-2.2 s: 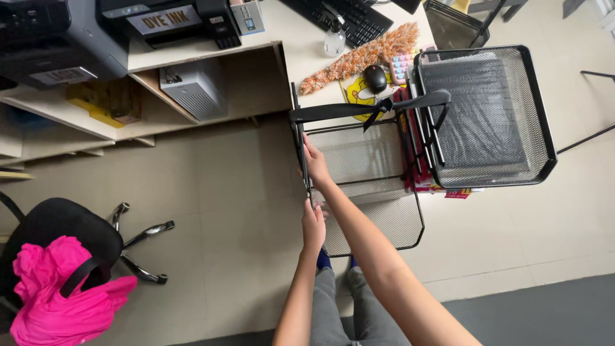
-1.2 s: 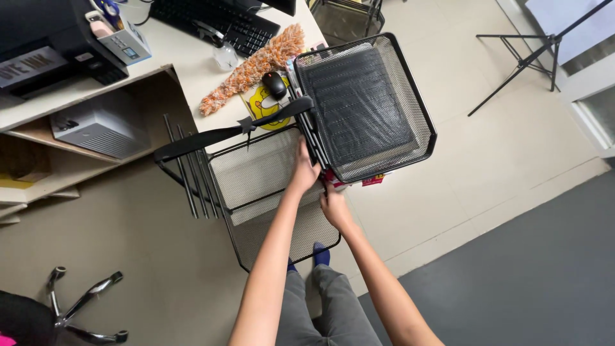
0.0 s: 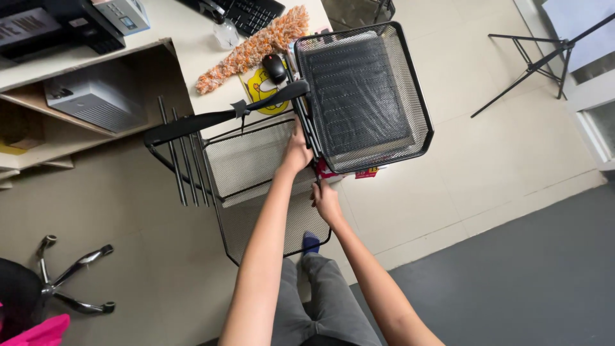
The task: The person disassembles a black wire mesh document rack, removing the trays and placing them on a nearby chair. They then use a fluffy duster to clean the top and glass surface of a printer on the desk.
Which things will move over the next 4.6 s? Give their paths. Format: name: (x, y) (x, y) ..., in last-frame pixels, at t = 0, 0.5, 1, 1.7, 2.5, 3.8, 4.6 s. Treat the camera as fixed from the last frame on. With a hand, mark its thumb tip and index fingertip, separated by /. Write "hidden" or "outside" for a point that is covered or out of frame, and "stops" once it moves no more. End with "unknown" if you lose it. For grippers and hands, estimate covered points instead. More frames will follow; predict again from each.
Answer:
black mesh tray: (267, 190) (266, 198) (265, 196) (266, 191) (247, 197) (261, 207) (263, 209)
left hand: (311, 140)/(297, 110) (253, 205)/(256, 194) (223, 207)/(222, 203) (228, 209)/(223, 200) (237, 207)/(236, 199) (304, 163)/(288, 123) (310, 159)/(286, 135)
right hand: (314, 184)/(316, 186) (282, 205)/(282, 194) (189, 165)/(193, 149) (187, 153)/(182, 138) (281, 187)/(273, 176) (303, 192)/(304, 189) (307, 192)/(305, 190)

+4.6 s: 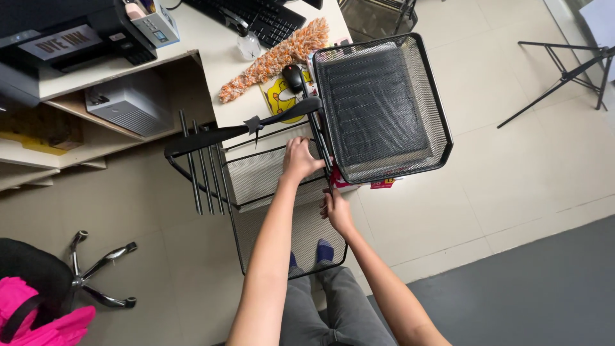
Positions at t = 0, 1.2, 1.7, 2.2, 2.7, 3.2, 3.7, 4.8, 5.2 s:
left hand: (330, 162)/(306, 139) (281, 174)/(266, 153) (239, 210)/(232, 204) (240, 201)/(241, 198) (240, 204)/(236, 195) (236, 224)/(219, 211) (304, 178)/(290, 158) (317, 153)/(303, 123) (318, 156)/(308, 124)
right hand: (327, 195)/(325, 192) (310, 208)/(309, 190) (220, 157)/(222, 146) (213, 154)/(216, 138) (210, 153)/(212, 136) (230, 170)/(230, 159) (325, 192)/(332, 185) (322, 189)/(324, 190) (323, 190)/(325, 192)

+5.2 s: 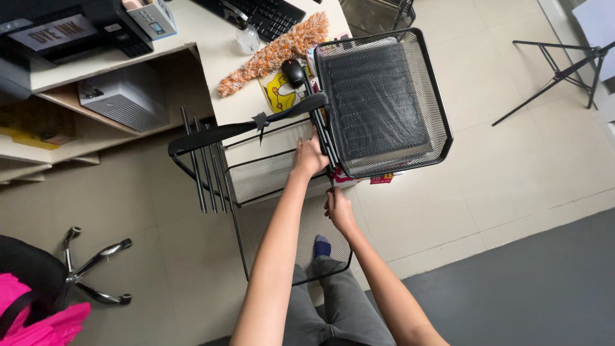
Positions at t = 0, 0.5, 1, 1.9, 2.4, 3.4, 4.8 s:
black mesh tray: (289, 217) (287, 217) (289, 216) (290, 215) (290, 217) (285, 225) (291, 230)
left hand: (324, 156)/(314, 123) (269, 202)/(269, 192) (245, 212)/(235, 200) (246, 215)/(230, 202) (246, 217)/(230, 201) (323, 169)/(304, 141) (279, 188)/(274, 176)
right hand: (328, 192)/(329, 193) (311, 207)/(313, 194) (215, 172)/(220, 155) (211, 159)/(211, 145) (209, 160)/(210, 144) (325, 189)/(330, 182) (327, 202)/(327, 188)

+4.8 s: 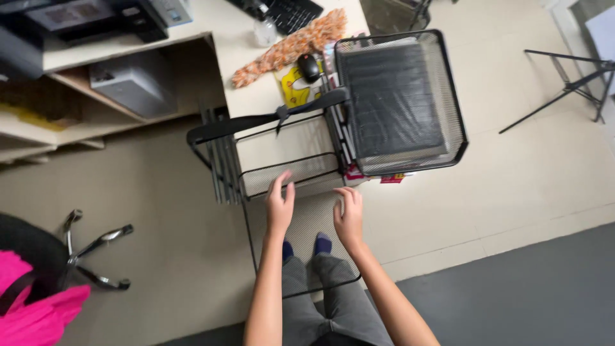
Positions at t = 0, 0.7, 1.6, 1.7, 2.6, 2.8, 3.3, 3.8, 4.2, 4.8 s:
black mesh tray: (301, 227) (301, 225) (292, 254) (292, 259) (311, 221) (342, 211) (439, 163) (403, 129) (397, 128) (402, 136)
black mesh tray: (400, 103) (400, 103) (400, 103) (400, 103) (400, 103) (400, 103) (400, 103) (400, 103) (399, 137) (404, 140)
left hand: (291, 183)/(286, 172) (252, 205)/(251, 200) (241, 235)/(236, 221) (240, 236)/(237, 222) (246, 256)/(251, 237) (264, 246)/(267, 230) (368, 177)/(369, 164) (384, 162)/(368, 139) (382, 160)/(362, 137) (371, 156)/(357, 137)
right hand: (338, 201)/(339, 188) (228, 162)/(227, 152) (309, 218)/(306, 201) (327, 230)/(332, 208) (379, 251)/(380, 231) (417, 233)/(416, 212) (495, 182)/(492, 168) (448, 131)/(452, 117) (439, 139)/(445, 122) (445, 145)/(438, 141)

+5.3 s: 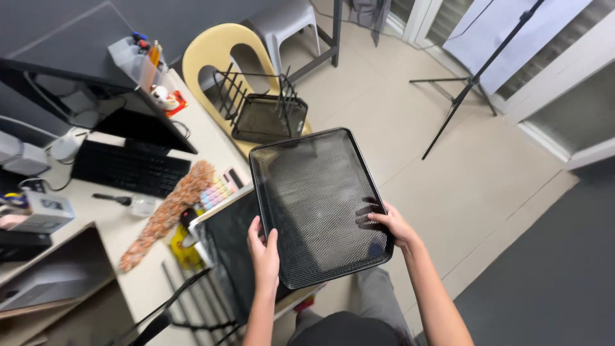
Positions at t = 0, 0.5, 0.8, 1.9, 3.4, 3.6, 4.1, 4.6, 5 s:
black mesh tray: (320, 208) (392, 98) (372, 72) (307, 21) (263, 83) (262, 83) (270, 91) stops
black mesh tray: (321, 210) (388, 121) (372, 97) (318, 49) (273, 104) (272, 104) hidden hidden hidden
left hand: (274, 231)/(259, 218) (348, 141)/(339, 132) (334, 118)/(329, 115) (276, 48)/(275, 48) (270, 51)/(266, 53) (271, 50)/(266, 53) (275, 46)/(272, 50) (280, 55)/(271, 59) (311, 82)/(298, 83)
right hand: (369, 217)/(363, 199) (426, 123)/(420, 118) (404, 94)/(400, 90) (336, 36)/(325, 33) (291, 78)/(281, 84) (286, 81)/(277, 84) (287, 76)/(282, 77) (278, 32)/(269, 32) (309, 65)/(299, 70)

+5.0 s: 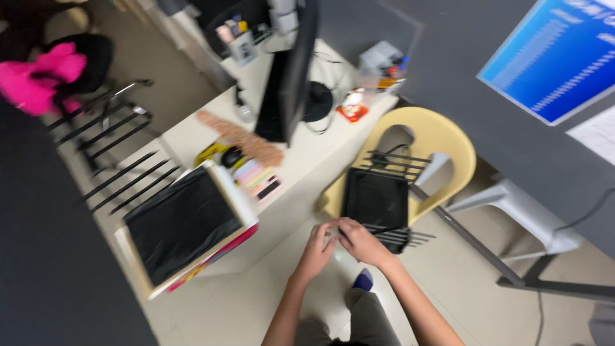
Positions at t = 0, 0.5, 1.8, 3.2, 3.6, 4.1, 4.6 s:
black wire rack frame with tied strap: (113, 159) (113, 159) (96, 107) (314, 177) (428, 146) (443, 112) (437, 111)
left hand: (333, 240)/(332, 223) (194, 299)/(194, 287) (151, 176)/(123, 160) (280, 268)/(292, 257) (381, 214)/(392, 203) (417, 167)/(425, 155) (418, 168)/(422, 158)
right hand: (340, 237)/(334, 224) (204, 308)/(183, 292) (106, 133)/(106, 119) (310, 276)/(326, 256) (436, 194)/(448, 183) (462, 132)/(466, 129) (456, 134)/(461, 127)

